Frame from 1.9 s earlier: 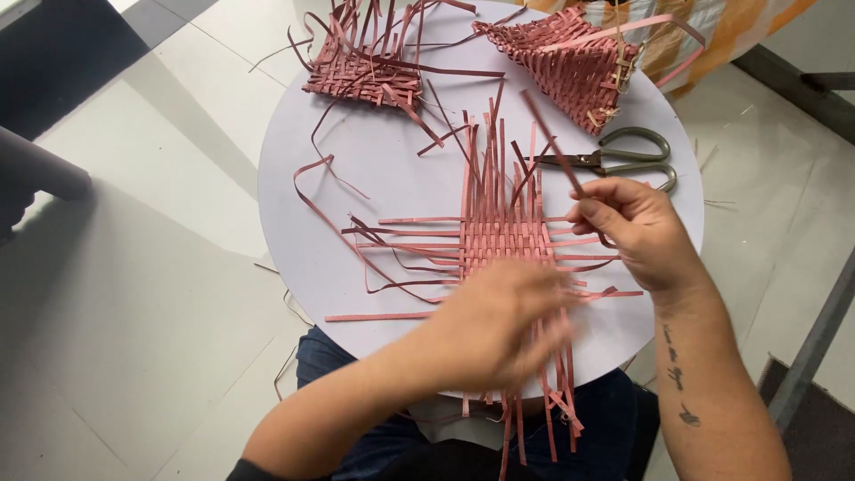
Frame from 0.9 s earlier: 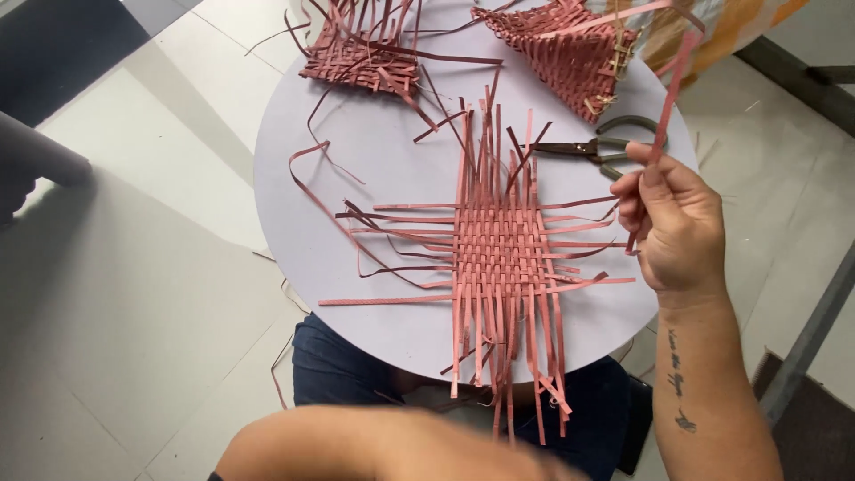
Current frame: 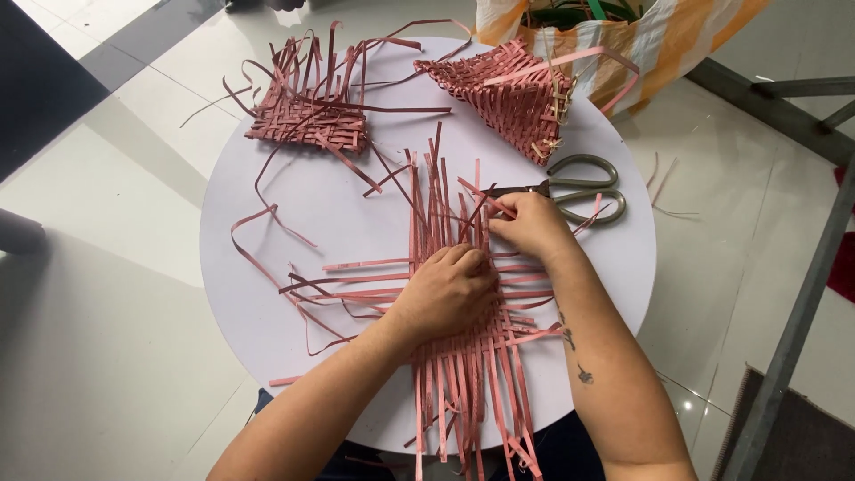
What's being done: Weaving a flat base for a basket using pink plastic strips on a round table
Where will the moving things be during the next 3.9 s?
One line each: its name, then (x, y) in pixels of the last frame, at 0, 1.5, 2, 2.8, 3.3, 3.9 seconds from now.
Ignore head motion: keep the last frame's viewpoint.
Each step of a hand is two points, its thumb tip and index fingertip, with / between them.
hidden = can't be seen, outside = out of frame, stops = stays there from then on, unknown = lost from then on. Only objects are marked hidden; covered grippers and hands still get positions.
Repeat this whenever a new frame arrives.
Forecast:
single pink plastic strip: (508, 210) (497, 214) (506, 276) (523, 387) (512, 390) (529, 324)
right hand: (485, 227)/(485, 222) (494, 226)/(490, 216) (644, 377)/(647, 378) (525, 385)/(515, 351) (524, 393)/(503, 356) (522, 331)/(510, 332)

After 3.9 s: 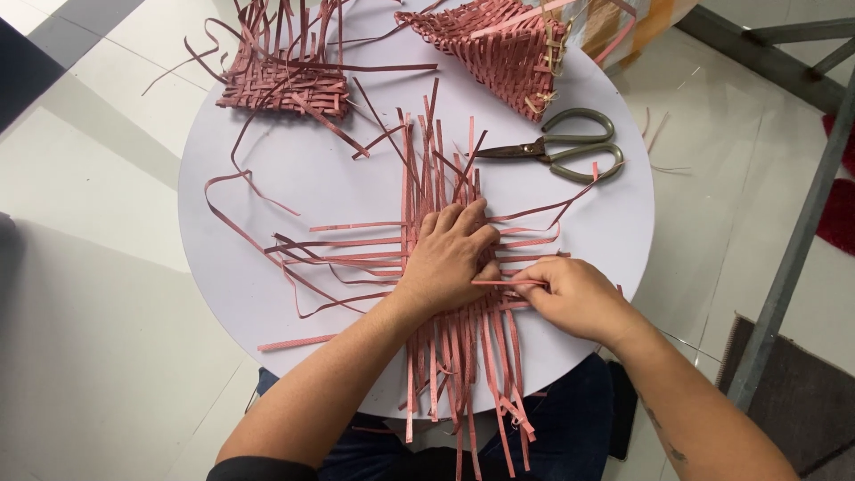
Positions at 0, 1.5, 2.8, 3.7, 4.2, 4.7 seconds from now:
single pink plastic strip: (532, 283) (500, 182) (493, 181) (514, 185) (528, 192) (518, 190)
right hand: (525, 291)/(513, 293) (495, 188)/(493, 181) (482, 189)/(480, 189) (498, 197)/(492, 195) (479, 199)/(496, 201) (488, 194)/(469, 190)

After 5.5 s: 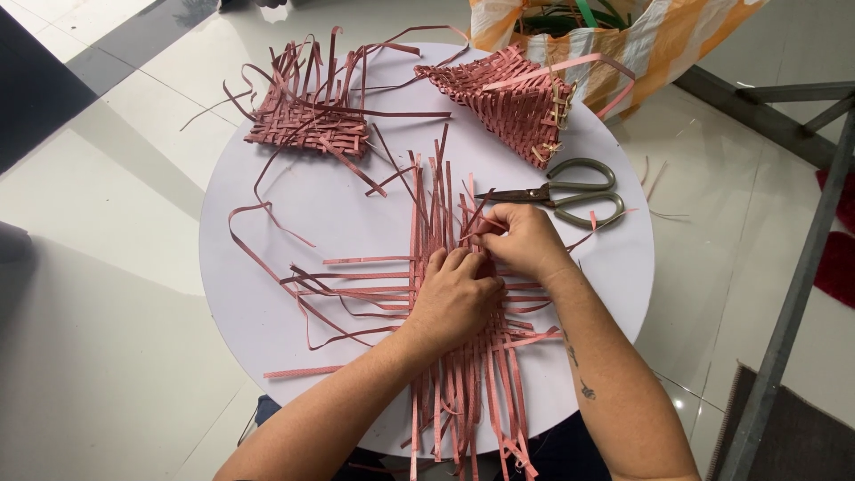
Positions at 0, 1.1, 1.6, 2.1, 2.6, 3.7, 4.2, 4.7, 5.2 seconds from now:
single pink plastic strip: (500, 227) (494, 249) (500, 250) (499, 243) (498, 248) (495, 244) (492, 247) stops
flat woven pink basket base: (457, 307) (451, 311) (455, 312) (453, 302) (446, 303) (447, 302) (445, 303) stops
left hand: (503, 294)/(496, 285) (481, 264)/(474, 250) (476, 230)/(477, 228) (482, 225)/(482, 223) (472, 238)/(472, 237) (470, 236)/(477, 230) (455, 223)/(455, 216) (468, 217)/(469, 211) (451, 234)/(450, 232)
right hand: (476, 240)/(476, 235) (495, 252)/(492, 251) (501, 249)/(499, 251) (502, 246)/(496, 248) (503, 253)/(500, 255) (499, 247)/(495, 249) (493, 252)/(492, 253) stops

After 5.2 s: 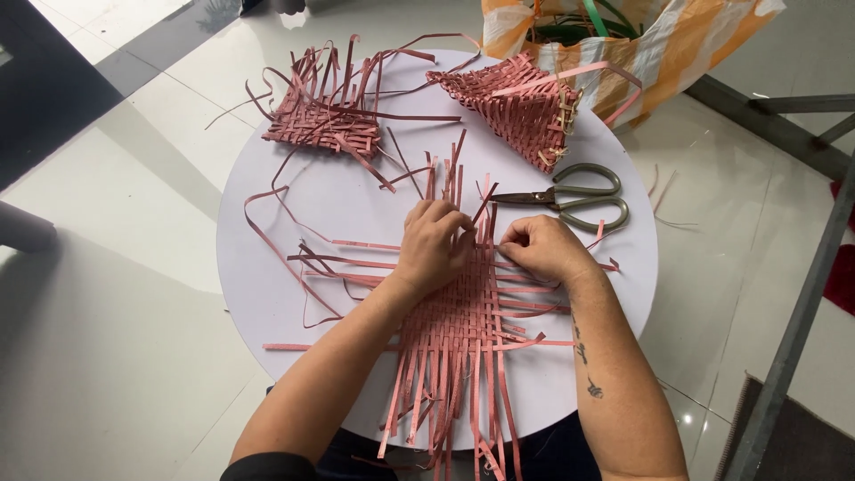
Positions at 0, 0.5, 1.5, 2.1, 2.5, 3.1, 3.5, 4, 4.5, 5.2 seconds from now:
left hand: (467, 232)/(466, 230) (467, 250)/(465, 244) (464, 249)/(471, 235) (469, 252)/(481, 222) (460, 242)/(474, 223) (467, 231)/(458, 231) (470, 234)/(463, 235) (468, 240)/(465, 238) (463, 247)/(466, 234) (463, 254)/(466, 242)

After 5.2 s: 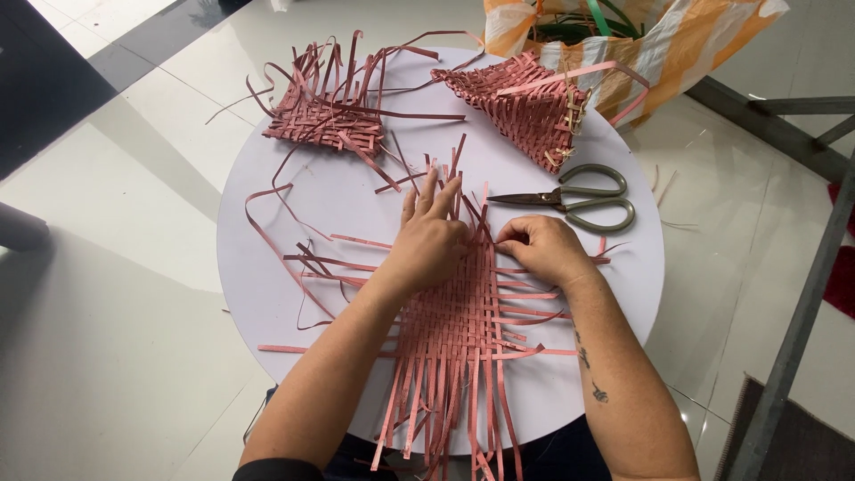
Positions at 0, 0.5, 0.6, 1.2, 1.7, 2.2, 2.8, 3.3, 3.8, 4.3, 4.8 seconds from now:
single pink plastic strip: (501, 242) (500, 244) (500, 243) (497, 245) (502, 247) (503, 253) (507, 251) (506, 252) (518, 256) (527, 258) (524, 260)
left hand: (464, 255)/(467, 242) (464, 247)/(466, 244) (464, 252)/(460, 248) (460, 270)/(455, 245) (457, 258)/(449, 244) (457, 260)/(454, 239) (449, 271)/(447, 241) (451, 269)/(449, 242) (450, 270)/(444, 244) (437, 240)/(446, 235) (441, 226)/(440, 224)
right hand: (499, 248)/(496, 244) (499, 246)/(495, 246) (498, 247)/(495, 247) (495, 249)/(492, 253) (504, 251)/(499, 250) (504, 255)/(501, 257) (512, 254)/(507, 254) (505, 253)/(500, 255) (479, 259)/(474, 250) (461, 263)/(456, 253) (461, 266)/(455, 258)

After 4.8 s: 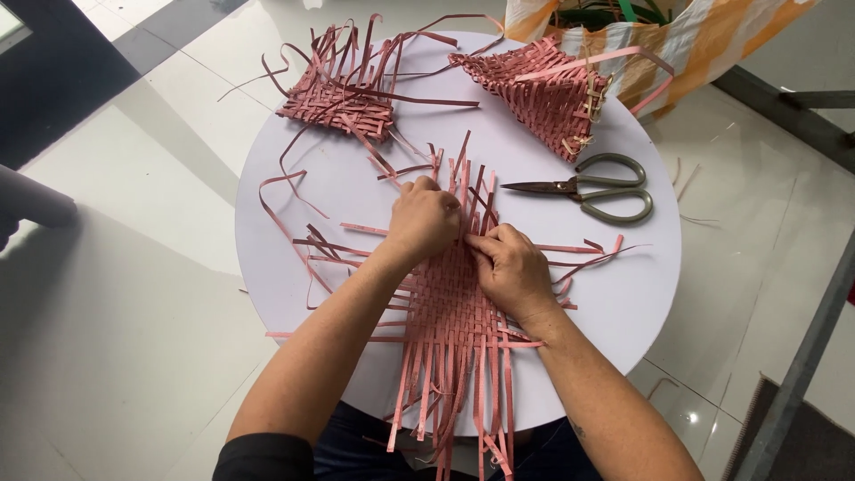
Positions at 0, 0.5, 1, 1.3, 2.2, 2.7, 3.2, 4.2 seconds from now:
single pink plastic strip: (540, 247) (536, 246) (538, 241) (533, 231) (527, 224) (529, 223) (529, 226) (516, 230)
left hand: (456, 211)/(455, 210) (454, 229)/(458, 223) (454, 243)/(454, 229) (451, 237)/(454, 232) (452, 236)/(447, 235) (452, 235)/(449, 236) (450, 238)/(447, 235) (452, 254)/(455, 221)
right hand: (475, 251)/(469, 243) (474, 249)/(467, 240) (475, 248)/(471, 238) (474, 247)/(469, 237) (472, 247)/(466, 235) (467, 239)/(466, 236) (466, 238)/(469, 238) (531, 229)/(530, 224)

